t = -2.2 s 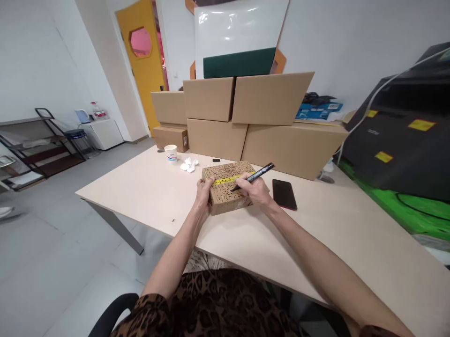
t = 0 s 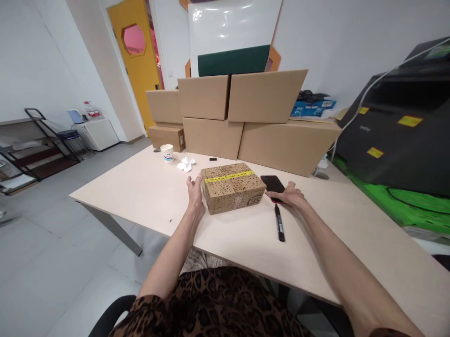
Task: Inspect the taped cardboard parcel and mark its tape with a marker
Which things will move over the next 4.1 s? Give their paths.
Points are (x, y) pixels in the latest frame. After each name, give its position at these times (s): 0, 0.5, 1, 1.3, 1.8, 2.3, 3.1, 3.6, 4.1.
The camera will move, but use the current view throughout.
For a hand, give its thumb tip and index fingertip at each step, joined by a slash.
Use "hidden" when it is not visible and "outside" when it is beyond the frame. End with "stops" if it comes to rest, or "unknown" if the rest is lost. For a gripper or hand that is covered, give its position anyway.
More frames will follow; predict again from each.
black marker pen: (279, 223) (279, 223) (266, 204) (272, 209) (277, 206) stops
black smartphone with red edge: (274, 186) (291, 174) (296, 166) (274, 169) (234, 191) (232, 192) (230, 192) (291, 168) hidden
left hand: (200, 173)/(191, 175) (208, 179)/(195, 169) (265, 225)/(275, 223) (266, 210)/(264, 198) (227, 213)/(212, 194) (226, 212)/(210, 195) (224, 212)/(212, 194) (224, 213)/(214, 197) (227, 214)/(215, 197)
right hand: (267, 191)/(286, 184) (287, 172)/(295, 181) (292, 166)/(295, 175) (273, 173)/(271, 171) (234, 198)/(234, 181) (230, 201)/(233, 183) (231, 203)/(234, 184) (284, 172)/(291, 169) unknown

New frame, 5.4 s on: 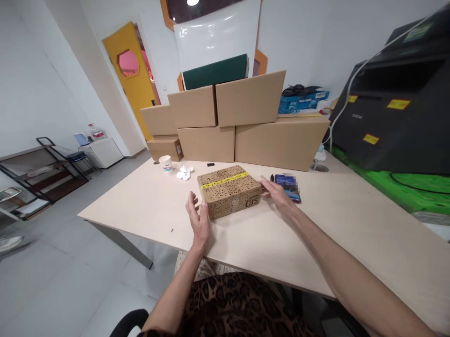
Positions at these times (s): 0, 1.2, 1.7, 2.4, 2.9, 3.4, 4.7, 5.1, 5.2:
speckled cardboard parcel with yellow tape: (229, 191) (230, 173) (247, 179) (247, 186) (243, 187) (244, 188) (243, 186) (236, 186) (234, 187)
left hand: (205, 200)/(194, 193) (203, 182)/(203, 167) (215, 185)/(218, 180) (210, 178)/(223, 183) (201, 176)/(212, 172) (207, 186)/(204, 169) (201, 184)/(211, 176) (210, 187)/(207, 170) (209, 184)/(205, 169)
right hand: (259, 177)/(253, 186) (257, 180)/(251, 181) (275, 173)/(264, 175) (284, 172)/(268, 168) (270, 172)/(257, 170) (264, 179)/(254, 176) (269, 192)/(272, 159) (251, 206)/(266, 164) (247, 206)/(262, 168)

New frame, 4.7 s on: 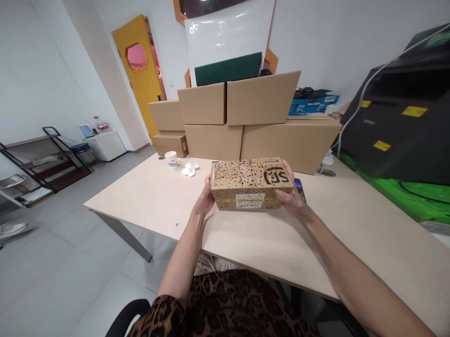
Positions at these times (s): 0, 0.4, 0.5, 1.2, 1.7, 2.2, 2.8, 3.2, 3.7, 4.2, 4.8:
speckled cardboard parcel with yellow tape: (251, 183) (244, 183) (242, 184) (238, 186) (250, 183) (253, 190) (239, 183) (239, 174) (254, 180) (250, 188) (252, 189)
left hand: (209, 179)/(218, 173) (217, 183)/(214, 166) (216, 180)/(212, 165) (270, 221)/(272, 192) (225, 184)/(212, 165) (226, 192)/(219, 169) (209, 176)/(208, 183) (205, 175)/(206, 187) (218, 181)/(222, 195) (229, 188)/(227, 161) (245, 197)/(226, 171)
right hand: (277, 191)/(282, 158) (258, 204)/(275, 163) (253, 204)/(272, 167) (247, 210)/(264, 176) (259, 193)/(289, 160) (275, 174)/(272, 174) (269, 176)/(266, 172) (261, 189)/(268, 162) (277, 191)/(285, 160) (263, 197)/(273, 160) (267, 181)/(277, 162)

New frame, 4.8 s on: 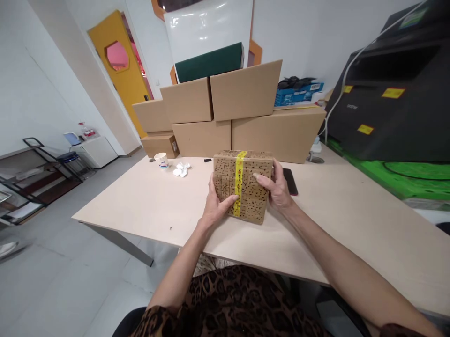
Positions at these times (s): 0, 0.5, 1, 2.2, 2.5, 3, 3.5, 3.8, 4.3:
speckled cardboard parcel with yellow tape: (243, 185) (243, 178) (231, 169) (220, 176) (227, 179) (230, 180) (227, 181) stops
black marker pen: hidden hidden (267, 177) (267, 177) (267, 173) (288, 154) (251, 162) (242, 170) (234, 171)
left hand: (237, 194)/(216, 170) (226, 191)/(224, 182) (217, 185)/(207, 177) (203, 178)/(202, 180) (207, 174)/(209, 180) stops
right hand: (256, 176)/(266, 155) (258, 171)/(263, 165) (239, 187)/(248, 172) (270, 179)/(263, 176) (265, 185)/(263, 188) (301, 148)/(297, 151) (259, 145)/(256, 157) (247, 154)/(243, 166) (230, 168)/(228, 169)

